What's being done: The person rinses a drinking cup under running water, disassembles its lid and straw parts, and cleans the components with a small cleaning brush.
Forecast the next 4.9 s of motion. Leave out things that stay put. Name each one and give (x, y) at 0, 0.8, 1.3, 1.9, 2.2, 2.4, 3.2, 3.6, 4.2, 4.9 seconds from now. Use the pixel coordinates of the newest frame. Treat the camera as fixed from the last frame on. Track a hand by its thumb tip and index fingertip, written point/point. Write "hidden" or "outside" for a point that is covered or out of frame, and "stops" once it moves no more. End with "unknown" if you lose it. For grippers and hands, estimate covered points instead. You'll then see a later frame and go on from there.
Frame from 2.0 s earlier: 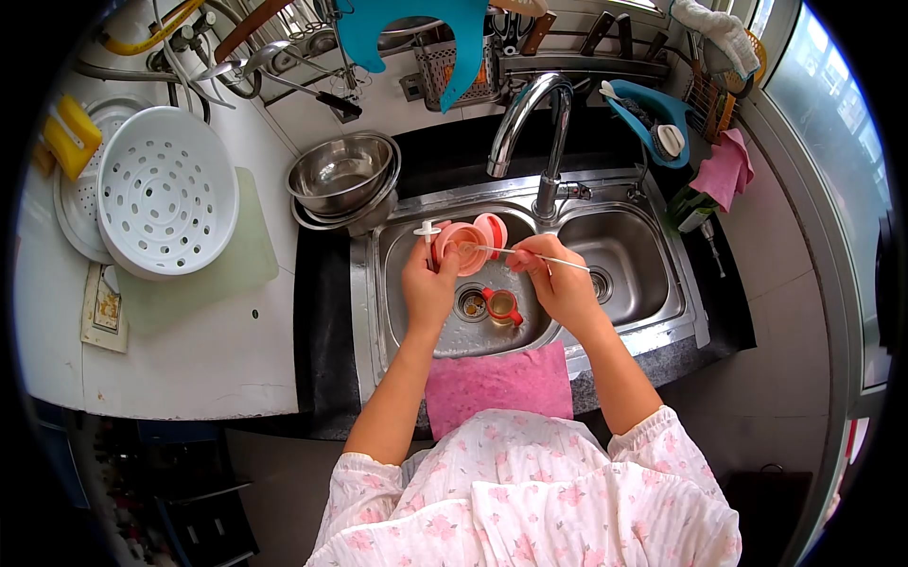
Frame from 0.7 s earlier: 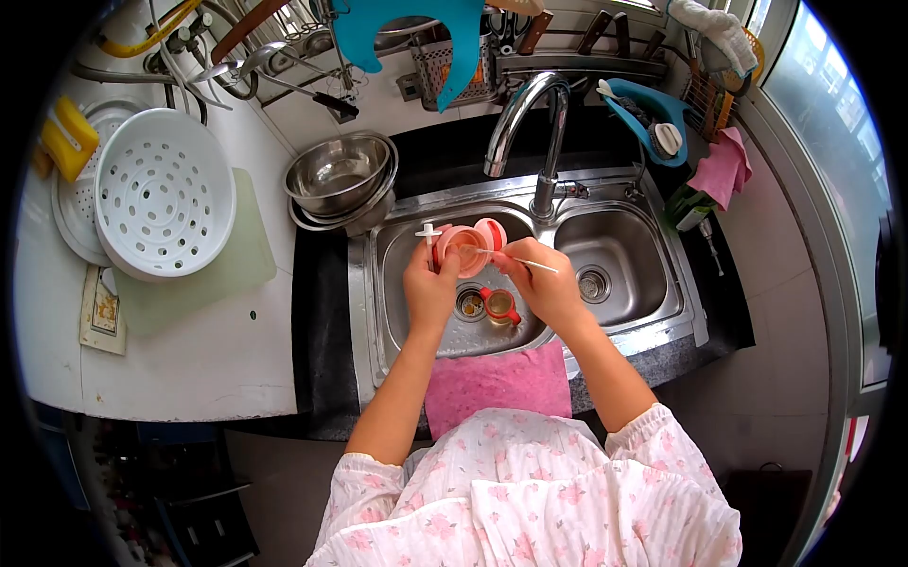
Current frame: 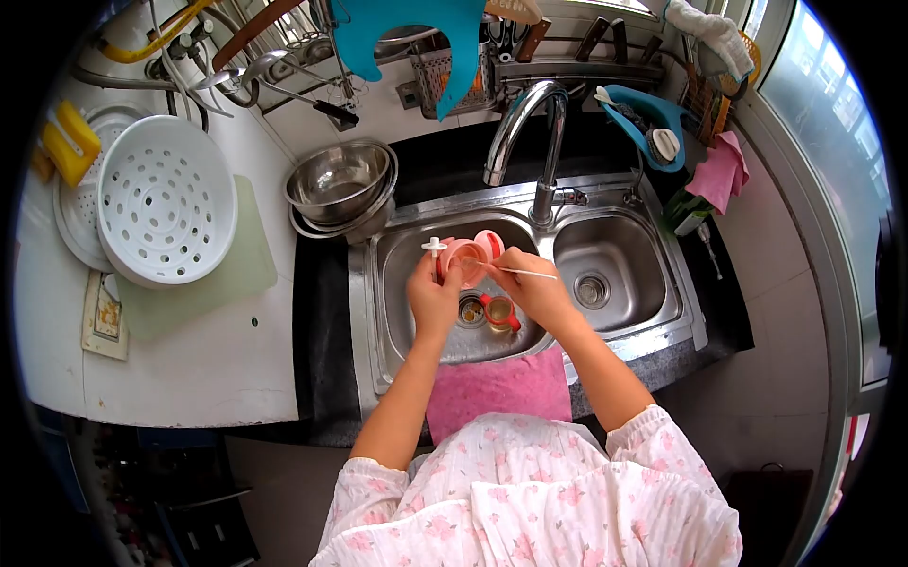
pink flip-top cup lid: (467, 258) (485, 257) (455, 254) (445, 249) (452, 251) stops
thin white cleaning brush: (516, 271) (530, 277) (515, 286) (521, 283) (518, 280) (519, 280) (523, 282) (517, 280) (510, 297) (568, 274)
straw with white round end: (434, 249) (493, 338) (470, 288) (404, 254) (413, 254) (425, 254) (427, 254) (424, 255) (428, 254) (416, 250)
left hand: (456, 260)/(451, 244) (493, 295)/(495, 280) (452, 271)/(438, 250) (442, 262)/(434, 252) (446, 267)/(435, 255) (450, 269)/(438, 253) (450, 269)/(440, 251) (449, 270)/(440, 260) (451, 271)/(443, 258) (454, 261)/(450, 251)
right hand: (493, 273)/(499, 265) (508, 267)/(493, 266) (487, 271)/(492, 281) (489, 271)/(493, 277) (485, 269)/(491, 274) (486, 268)/(491, 274) (490, 267)/(498, 275) (483, 266)/(493, 280) (479, 276)/(484, 274) (548, 235)/(538, 224)

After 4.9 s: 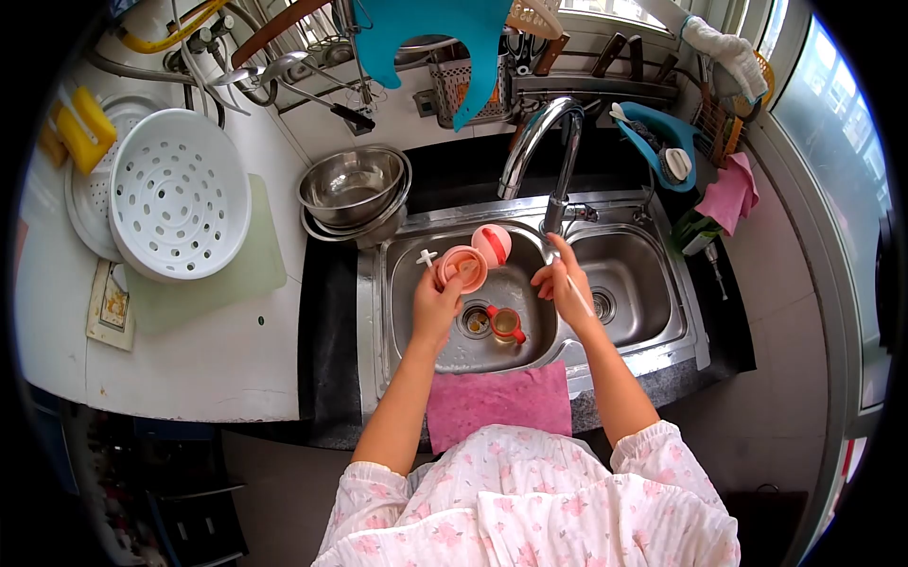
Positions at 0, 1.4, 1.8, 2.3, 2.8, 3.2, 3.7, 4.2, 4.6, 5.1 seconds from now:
pink flip-top cup lid: (468, 264) (477, 269) (483, 270) (486, 269) (478, 268) (477, 269) (476, 267) (472, 267) (473, 269) (463, 270)
thin white cleaning brush: (576, 291) (533, 313) (513, 322) (527, 306) (544, 317) (538, 310) (533, 307) (542, 301) (519, 328) (539, 311)
straw with white round end: (427, 259) (438, 279) (449, 281) (456, 283) (450, 283) (452, 284) (478, 298) (483, 304) (481, 306) (467, 315)
left hand: (464, 273)/(460, 262) (470, 285)/(466, 265) (473, 288)/(462, 260) (474, 292)/(465, 262) (467, 291)/(459, 261) (464, 292)/(457, 259) (468, 296)/(462, 260) (467, 293)/(464, 262) (464, 296)/(466, 264) (455, 285)/(451, 254)
right hand: (558, 251)/(549, 239) (507, 286)/(506, 283) (500, 294)/(494, 280) (504, 277)/(509, 259) (504, 293)/(506, 281) (499, 292)/(506, 282) (487, 285)/(503, 286) stops

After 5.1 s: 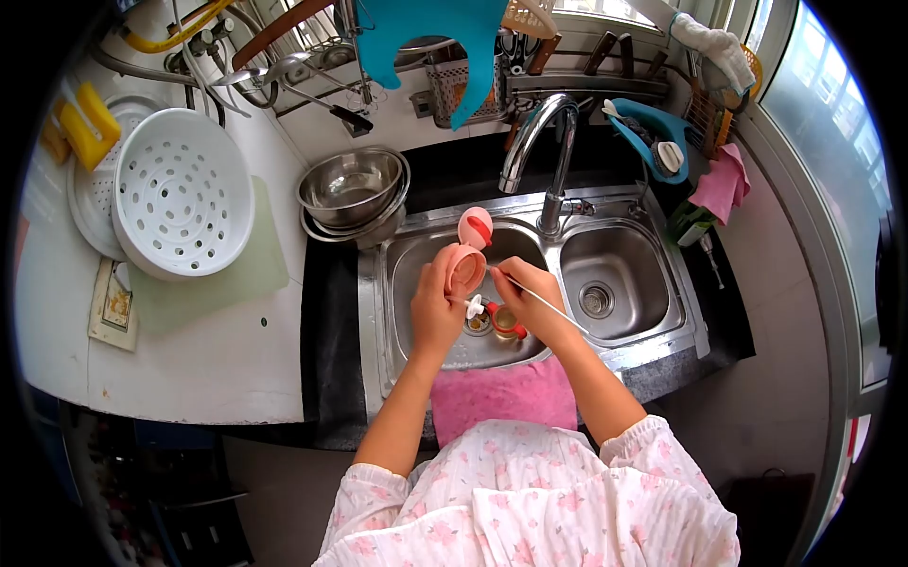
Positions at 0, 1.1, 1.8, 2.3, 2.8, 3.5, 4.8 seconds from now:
thin white cleaning brush: (542, 299) (550, 300) (528, 295) (546, 295) (556, 298) (566, 296) (513, 251)
straw with white round end: (472, 306) (468, 307) (487, 312) (449, 313) (431, 307) (406, 290) (490, 323)
left hand: (460, 277)/(455, 246) (456, 277)/(450, 249) (464, 289)/(468, 256) (450, 280)/(439, 254) (449, 282)/(438, 253) (451, 279)/(441, 253) (476, 295)/(466, 269)
right hand: (495, 275)/(503, 277) (499, 275)/(510, 283) (484, 270)/(495, 279) (489, 277)/(497, 285) (496, 277)/(499, 283) (523, 278)/(508, 278) (482, 277)/(473, 281)

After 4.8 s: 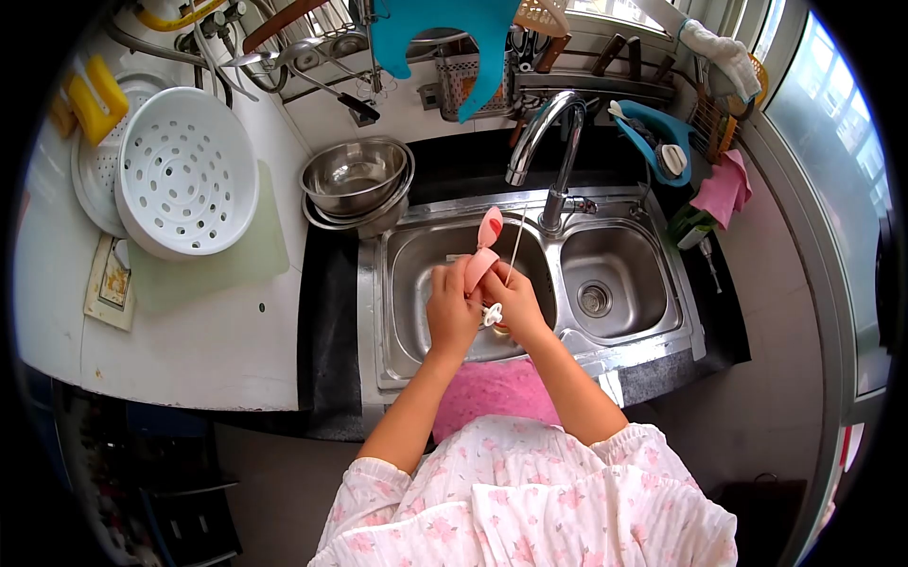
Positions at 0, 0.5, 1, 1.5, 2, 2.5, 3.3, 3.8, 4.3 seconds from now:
pink flip-top cup lid: (482, 259) (485, 266) (463, 252) (371, 301) (365, 306) (356, 324) stops
thin white cleaning brush: (516, 244) (521, 249) (520, 263) (513, 255) (504, 255) (516, 267) (551, 304) (556, 304) (556, 312)
straw with white round end: (491, 315) (493, 319) (456, 268) (341, 305) (334, 300) (472, 286) (462, 281) stops
clear silicone spout: (458, 259) (462, 263) (473, 285) (483, 270) (471, 270) (488, 309) (493, 293) stops
left hand: (477, 286)/(470, 259) (478, 290)/(473, 264) (463, 272)/(451, 256) (358, 306)/(352, 307) (357, 306)/(355, 302) (476, 287)/(488, 292) (475, 283)/(485, 283) stops
right hand: (485, 269)/(475, 273) (489, 269)/(476, 276) (486, 277)/(481, 284) (501, 278)/(490, 270) (493, 278)/(479, 272) (506, 283)/(494, 276) (505, 291)/(510, 284) (504, 286)/(507, 287) (510, 293)/(514, 287)

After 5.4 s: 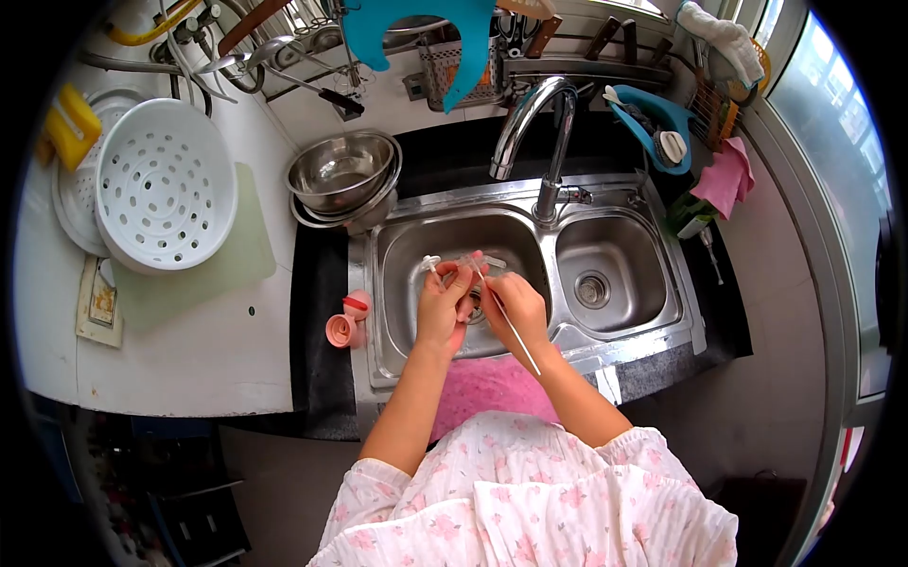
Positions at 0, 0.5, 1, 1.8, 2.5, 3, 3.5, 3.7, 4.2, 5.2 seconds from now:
thin white cleaning brush: (511, 326) (521, 311) (539, 306) (608, 188) (538, 244) (522, 253) (519, 257) (514, 258) (523, 261) (516, 264)
straw with white round end: (433, 266) (437, 261) (433, 260) (453, 241) (455, 274) (457, 272) (457, 271) (463, 274) (460, 271) (449, 272)
clear silicone spout: (482, 264) (474, 267) (475, 265) (487, 236) (483, 266) stops
left hand: (464, 270)/(460, 265) (472, 277)/(465, 266) (471, 273)/(465, 263) (474, 244)/(476, 239) (474, 262)/(481, 263) (469, 264)/(479, 262) (470, 259)/(480, 260) (474, 262)/(487, 264) (474, 263)/(478, 261) (461, 258)/(473, 260)
right hand: (486, 288)/(493, 290) (491, 272)/(498, 273) (505, 267)/(513, 267) (581, 186)/(578, 192) (516, 239)/(518, 241) (488, 256)/(492, 256) (489, 260)/(495, 261) (487, 258)/(497, 262) (501, 253)/(507, 276) (486, 260)/(494, 268)

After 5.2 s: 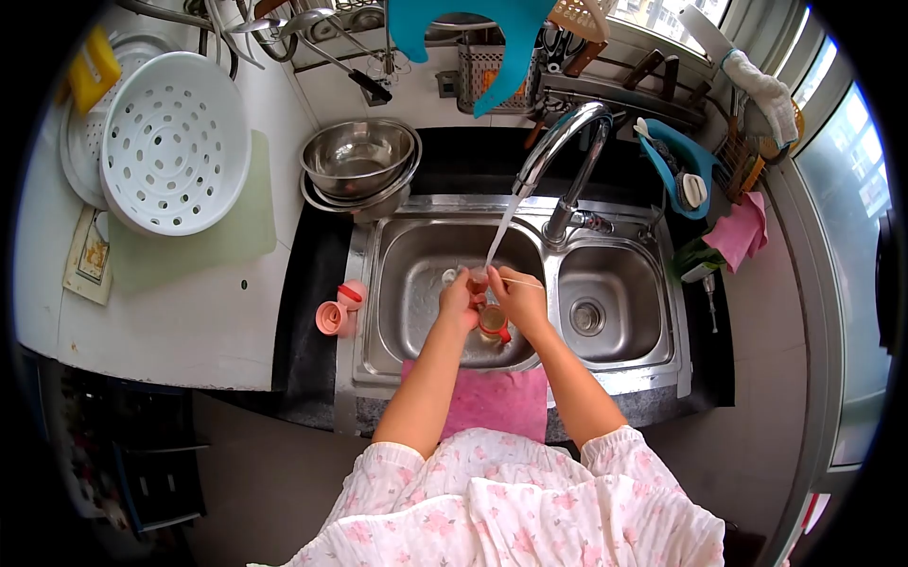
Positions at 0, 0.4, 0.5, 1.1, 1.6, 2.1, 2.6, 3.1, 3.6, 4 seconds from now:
thin white cleaning brush: (519, 282) (519, 286) (521, 283) (528, 284) (522, 276) (510, 270) (508, 236) (505, 234) (501, 242) (511, 242)
straw with white round end: (450, 278) (457, 270) (454, 272) (442, 274) (441, 263) (460, 263) (474, 260) (473, 257) stops
left hand: (464, 266)/(476, 270) (470, 260)/(474, 271) (468, 263)/(472, 272) (466, 261)/(467, 268) (477, 279)/(478, 265) (478, 279)/(477, 269) (491, 279)/(491, 275) (480, 270)/(488, 271) (476, 269)/(486, 274) (478, 256)/(486, 259)
right hand: (490, 273)/(496, 283) (494, 275)/(499, 276) (497, 274)/(502, 279) (495, 278)/(498, 286) (505, 270)/(506, 280) (483, 271)/(495, 276) (491, 259)/(498, 265) (494, 238)/(492, 251) (493, 242)/(490, 251) (505, 237)/(509, 253)

